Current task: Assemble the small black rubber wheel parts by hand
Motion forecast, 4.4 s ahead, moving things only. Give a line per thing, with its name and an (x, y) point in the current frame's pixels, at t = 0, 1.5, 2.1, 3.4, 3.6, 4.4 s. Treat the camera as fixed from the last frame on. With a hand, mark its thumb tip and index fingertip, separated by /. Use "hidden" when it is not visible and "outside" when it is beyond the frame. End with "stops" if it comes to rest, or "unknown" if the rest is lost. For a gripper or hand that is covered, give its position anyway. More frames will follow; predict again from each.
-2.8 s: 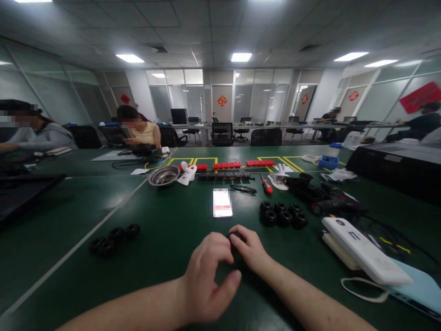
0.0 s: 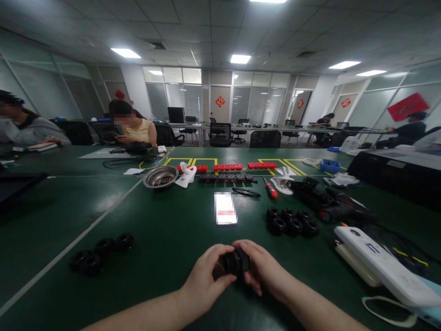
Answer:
black round wheel part assembly: (234, 262) (225, 259) stops
left hand: (233, 274)/(233, 251) (229, 258)/(227, 250) (231, 267)/(230, 254) (229, 259)/(228, 254) (233, 264)/(229, 253) (230, 265)/(231, 253)
right hand: (241, 244)/(232, 244) (236, 265)/(231, 252) (235, 266)/(235, 261) (236, 276)/(231, 245) (236, 260)/(236, 261) (234, 272)/(231, 262)

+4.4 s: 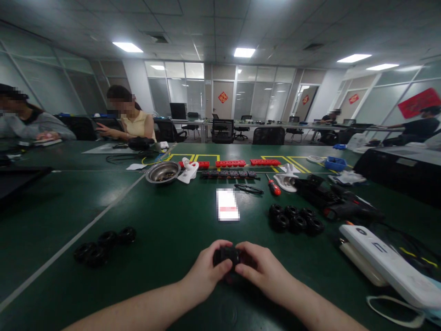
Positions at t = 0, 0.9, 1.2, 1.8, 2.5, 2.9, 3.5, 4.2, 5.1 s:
black round wheel part assembly: (227, 257) (228, 258) (228, 258) (229, 257) (231, 254) (231, 252) (232, 260) (234, 248) (233, 259)
left hand: (233, 260)/(233, 249) (239, 274)/(232, 244) (226, 250)/(228, 254) (223, 243)/(227, 255) (230, 254)/(226, 243) (228, 250)/(231, 245) (224, 248)/(224, 262) (233, 257)/(231, 241) (225, 241)/(226, 257)
right hand: (236, 268)/(234, 257) (238, 256)/(236, 252) (239, 273)/(234, 244) (243, 274)/(235, 253) (240, 268)/(234, 244) (245, 266)/(230, 247) (235, 272)/(234, 249) (242, 262)/(235, 235) (243, 272)/(229, 249)

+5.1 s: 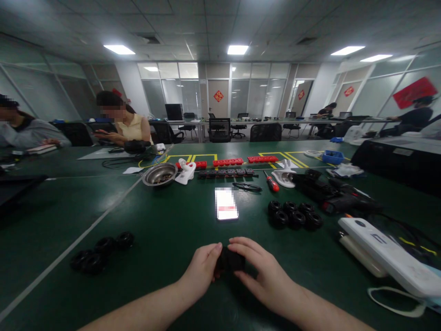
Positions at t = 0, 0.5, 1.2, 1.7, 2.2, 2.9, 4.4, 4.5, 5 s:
black round wheel part assembly: (232, 258) (231, 250) (231, 258) (231, 251) (229, 260) (231, 249) (232, 264) (232, 260) (235, 253)
left hand: (223, 241)/(225, 257) (230, 251)/(230, 248) (221, 243)/(223, 245) (225, 246)/(224, 251) (221, 244)/(223, 259) (224, 244)/(225, 244) (229, 255)/(225, 252) (228, 253)/(226, 245) (232, 260)/(236, 249)
right hand: (242, 271)/(227, 249) (243, 256)/(236, 244) (238, 273)/(230, 247) (240, 260)/(233, 252) (234, 276)/(233, 253) (243, 259)/(230, 236) (242, 277)/(233, 257) (242, 273)/(233, 247) (241, 266)/(231, 238)

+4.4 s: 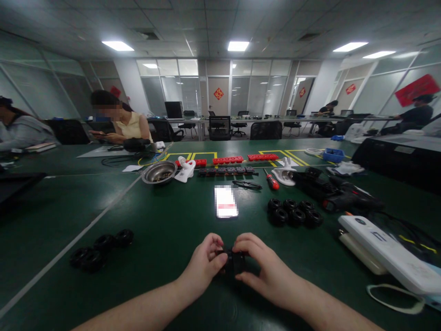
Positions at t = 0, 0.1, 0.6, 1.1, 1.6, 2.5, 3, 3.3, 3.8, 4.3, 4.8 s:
black round wheel part assembly: (232, 261) (231, 258) (234, 251) (231, 251) (231, 250) (231, 250) (230, 257) (232, 249) (232, 249) (232, 254) (231, 260)
left hand: (228, 253)/(224, 250) (227, 251)/(225, 243) (231, 257)/(235, 247) (223, 244)/(226, 241) (229, 253)/(231, 253) (231, 258)/(223, 246) (221, 239)/(228, 253) (228, 248)/(231, 241) (234, 258)/(227, 242) (230, 250)/(228, 249) (228, 251)/(227, 253)
right hand: (241, 274)/(233, 254) (241, 271)/(232, 245) (241, 263)/(231, 235) (242, 264)/(234, 233) (240, 265)/(229, 236) (237, 264)/(232, 237) (235, 272)/(229, 249) (243, 261)/(233, 250) (241, 258)/(239, 226) (240, 268)/(234, 246) (242, 272)/(233, 254)

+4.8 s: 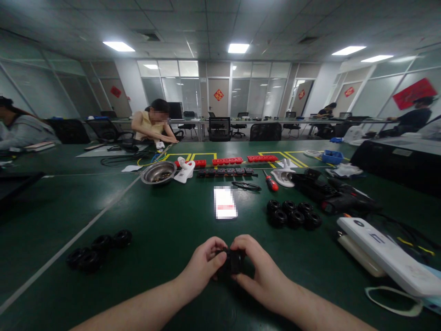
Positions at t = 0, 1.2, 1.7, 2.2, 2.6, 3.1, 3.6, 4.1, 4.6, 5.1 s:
black round wheel part assembly: (230, 261) (229, 263) (227, 261) (225, 256) (228, 249) (226, 260) (224, 261) (224, 260) (225, 258) (227, 251)
left hand: (227, 252)/(226, 254) (221, 244)/(226, 268) (221, 241)/(224, 269) (212, 236)/(222, 244) (234, 264)/(229, 242) (229, 263)/(228, 264) (222, 255)/(226, 271) (222, 252)/(224, 273) (225, 260)/(227, 266) (232, 265)/(223, 234)
right hand: (241, 274)/(232, 255) (241, 273)/(228, 259) (247, 274)/(226, 255) (241, 269)/(227, 249) (237, 258)/(232, 240) (237, 276)/(226, 251) (240, 274)/(225, 250) (245, 275)/(224, 259) (234, 263)/(237, 239) (236, 254)/(238, 246)

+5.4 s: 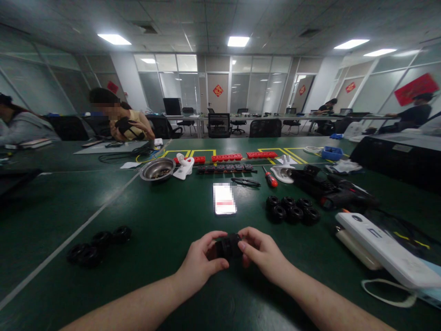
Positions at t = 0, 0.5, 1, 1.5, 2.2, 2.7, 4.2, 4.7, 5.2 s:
black round wheel part assembly: (229, 247) (227, 247) (219, 262) (225, 247) (228, 248) (233, 241) (224, 257) (228, 241) (225, 253)
left hand: (231, 263)/(225, 235) (216, 236)/(225, 250) (220, 230)/(227, 249) (217, 234)/(224, 234) (221, 240)/(226, 240) (224, 242)/(226, 236) (216, 233)/(221, 258) (222, 241)/(225, 234) (216, 240)/(218, 268)
right hand: (238, 242)/(237, 241) (242, 259)/(232, 237) (235, 274)/(215, 268) (236, 257)/(230, 236) (245, 258)/(231, 254) (249, 252)/(233, 250) (240, 271)/(226, 249) (243, 254)/(231, 237) (243, 266)/(229, 250)

